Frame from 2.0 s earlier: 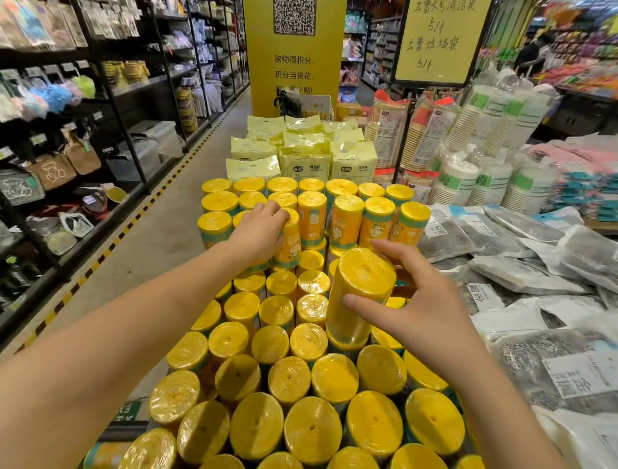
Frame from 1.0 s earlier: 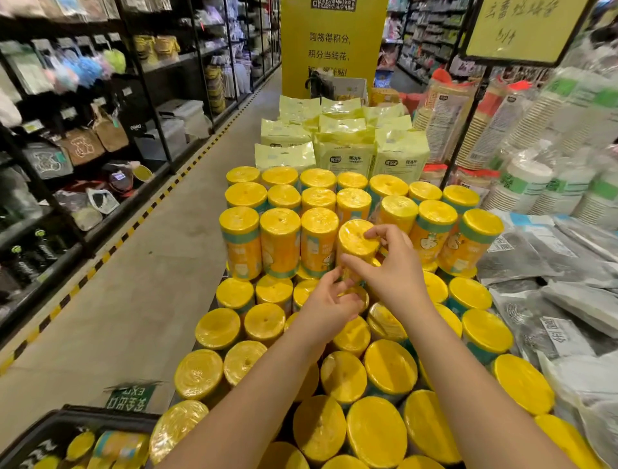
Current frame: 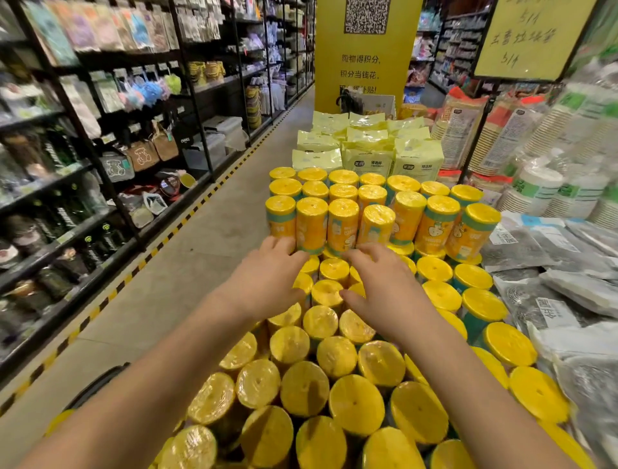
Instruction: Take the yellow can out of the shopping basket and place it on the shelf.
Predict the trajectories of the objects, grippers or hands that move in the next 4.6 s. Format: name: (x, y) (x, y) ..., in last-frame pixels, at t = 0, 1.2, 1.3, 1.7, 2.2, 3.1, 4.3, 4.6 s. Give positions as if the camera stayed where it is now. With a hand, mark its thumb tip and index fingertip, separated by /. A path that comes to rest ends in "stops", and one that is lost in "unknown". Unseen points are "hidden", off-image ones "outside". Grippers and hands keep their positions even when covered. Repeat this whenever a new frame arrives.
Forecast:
yellow can with orange label: hidden outside outside outside outside (50, 440) outside (149, 368)
yellow can with orange label: (165, 401) (165, 401) (165, 401) (165, 401) (165, 401) (129, 400) outside (225, 384)
left hand: (306, 288)/(308, 253) outside outside outside/(21, 443) outside (48, 452)/(65, 414) outside (141, 382)/(156, 304)
right hand: (340, 287)/(342, 247) outside outside (40, 441)/(58, 415) (112, 452)/(122, 433) (120, 407)/(141, 389) outside/(11, 316) (189, 409)/(258, 323)

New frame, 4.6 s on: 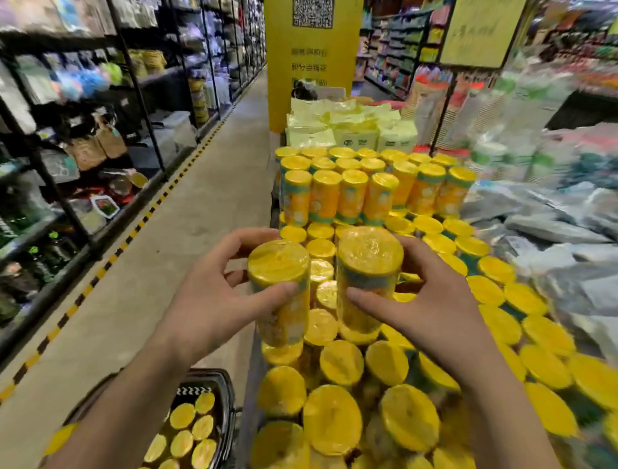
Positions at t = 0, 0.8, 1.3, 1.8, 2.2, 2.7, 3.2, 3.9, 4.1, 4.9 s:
yellow can with orange label: (280, 292) (481, 243) (437, 196) (411, 197) stops
yellow can with orange label: (366, 280) (543, 231) (540, 197) (530, 197) (501, 201) (447, 198) (436, 197) stops
left hand: (295, 292)/(282, 236) (511, 236)/(481, 194) (459, 188)/(445, 166) (421, 191)/(414, 181) (412, 194)/(411, 178) (450, 224)/(436, 203) (438, 230)/(422, 207) (399, 260)/(393, 224) (354, 295)/(339, 252) outside
right hand: (348, 299)/(373, 239) (544, 244)/(541, 201) (533, 211)/(548, 170) (522, 217)/(536, 177) (494, 219)/(502, 181) (441, 201)/(454, 180) (434, 198)/(446, 185) (427, 251)/(414, 212) (387, 283)/(369, 238) outside

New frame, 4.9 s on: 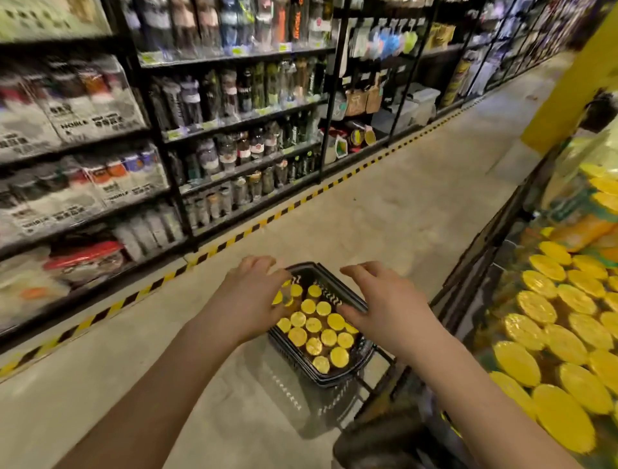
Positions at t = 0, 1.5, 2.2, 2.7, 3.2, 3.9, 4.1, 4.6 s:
yellow can with teal label: hidden (275, 292) (275, 248) (324, 112) (394, 98) outside outside outside
yellow can with teal label: hidden (281, 277) (300, 256) (367, 152) (456, 166) outside outside outside
left hand: (288, 302)/(292, 266) (273, 307)/(275, 287) (279, 263)/(279, 244) (333, 134)/(337, 114) (416, 124)/(435, 101) outside outside outside
right hand: (333, 300)/(336, 261) (289, 285)/(290, 268) (298, 262)/(308, 244) (364, 149)/(387, 123) (454, 152)/(512, 125) outside outside outside

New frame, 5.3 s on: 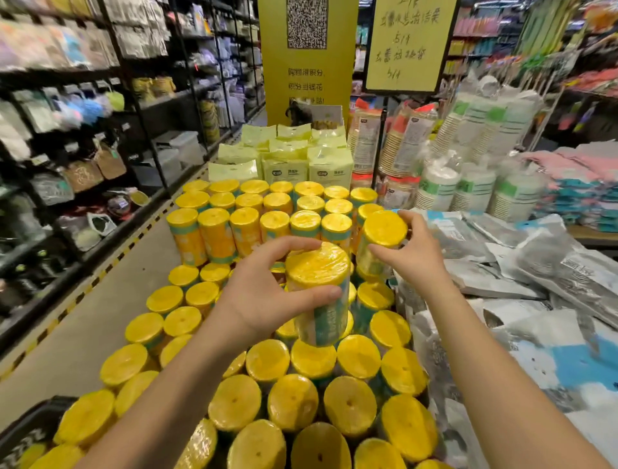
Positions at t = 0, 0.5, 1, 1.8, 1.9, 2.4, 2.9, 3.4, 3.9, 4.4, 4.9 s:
yellow can with teal label: (320, 293) (325, 285) (368, 268) (376, 269) (378, 268) (368, 273) stops
left hand: (339, 292)/(321, 241) (344, 287)/(328, 241) (387, 263)/(364, 229) (382, 268)/(373, 236) (369, 266)/(360, 230) (133, 353)/(129, 295) outside outside outside outside outside
right hand: (368, 246)/(395, 211) (359, 244)/(382, 219) (378, 306)/(384, 269) (368, 290)/(390, 273) (376, 287)/(405, 259) (175, 362)/(170, 300) outside outside outside outside outside

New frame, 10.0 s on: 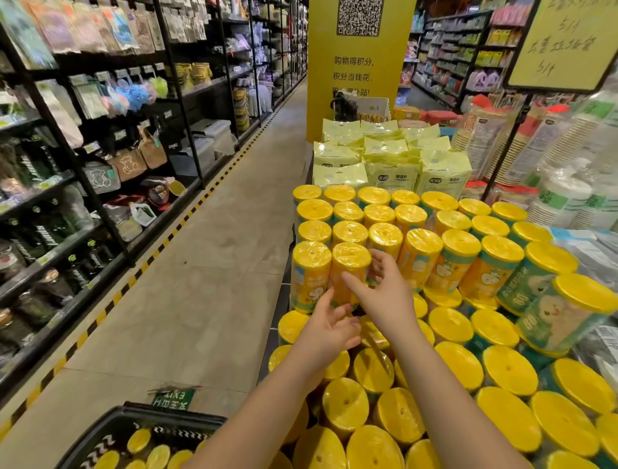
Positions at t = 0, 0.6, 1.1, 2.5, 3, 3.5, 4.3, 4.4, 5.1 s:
yellow can with orange label: outside outside outside outside (98, 450) outside (5, 404) (104, 418) (403, 412)
yellow can with orange label: (143, 467) (143, 467) (143, 467) (161, 462) (138, 446) (19, 357) (92, 434) (205, 444) (497, 414)
left hand: (359, 327)/(333, 289) (185, 424)/(184, 361) outside outside/(141, 457) (96, 466)/(100, 427) outside outside/(25, 311) (54, 445)/(111, 324) (448, 435)/(402, 315)
right hand: (344, 273)/(369, 250) (207, 425)/(202, 358) outside outside/(165, 440) (123, 464)/(137, 424) outside/(26, 313) outside/(127, 349) outside/(228, 356) (523, 452)/(538, 339)

